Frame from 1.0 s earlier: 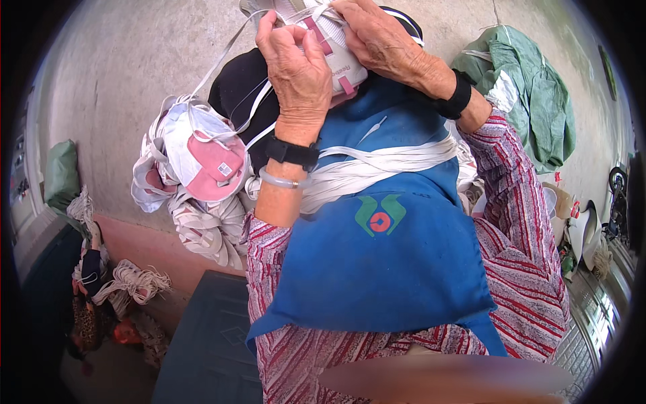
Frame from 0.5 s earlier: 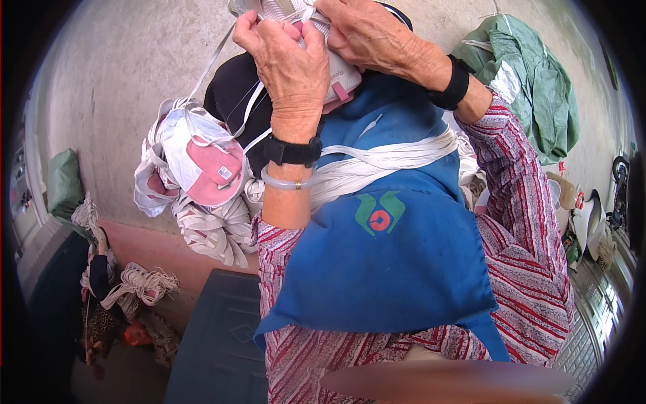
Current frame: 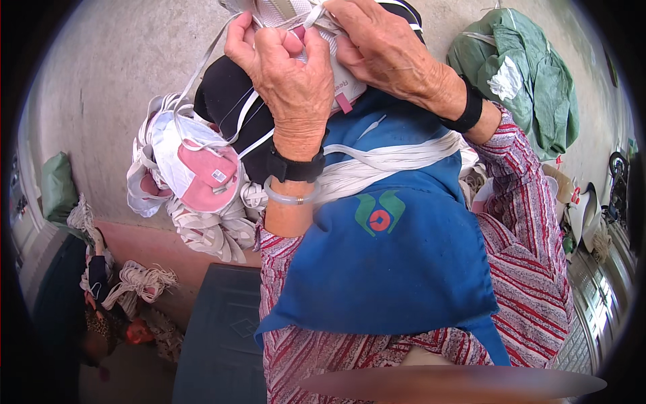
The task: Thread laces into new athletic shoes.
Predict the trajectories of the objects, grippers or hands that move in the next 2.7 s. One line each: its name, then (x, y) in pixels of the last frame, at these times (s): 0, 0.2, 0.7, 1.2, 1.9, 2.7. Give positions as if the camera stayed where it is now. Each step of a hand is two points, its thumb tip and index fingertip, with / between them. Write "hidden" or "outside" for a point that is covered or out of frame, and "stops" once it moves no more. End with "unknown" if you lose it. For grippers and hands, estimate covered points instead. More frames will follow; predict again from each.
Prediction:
white flat shoelace: (311, 18) (311, 13) (308, 16) (308, 16) (308, 10) (312, 34)
left hand: (320, 32)/(297, 44) (319, 27)/(295, 40) (306, 32)/(289, 45) (320, 29)/(295, 43) (324, 22)/(299, 34) (332, 47)/(318, 41)
right hand: (348, 46)/(337, 19) (342, 39)/(337, 15) (345, 35)/(335, 10) (326, 12)/(340, 13) (343, 37)/(347, 26) (352, 53)/(338, 36)

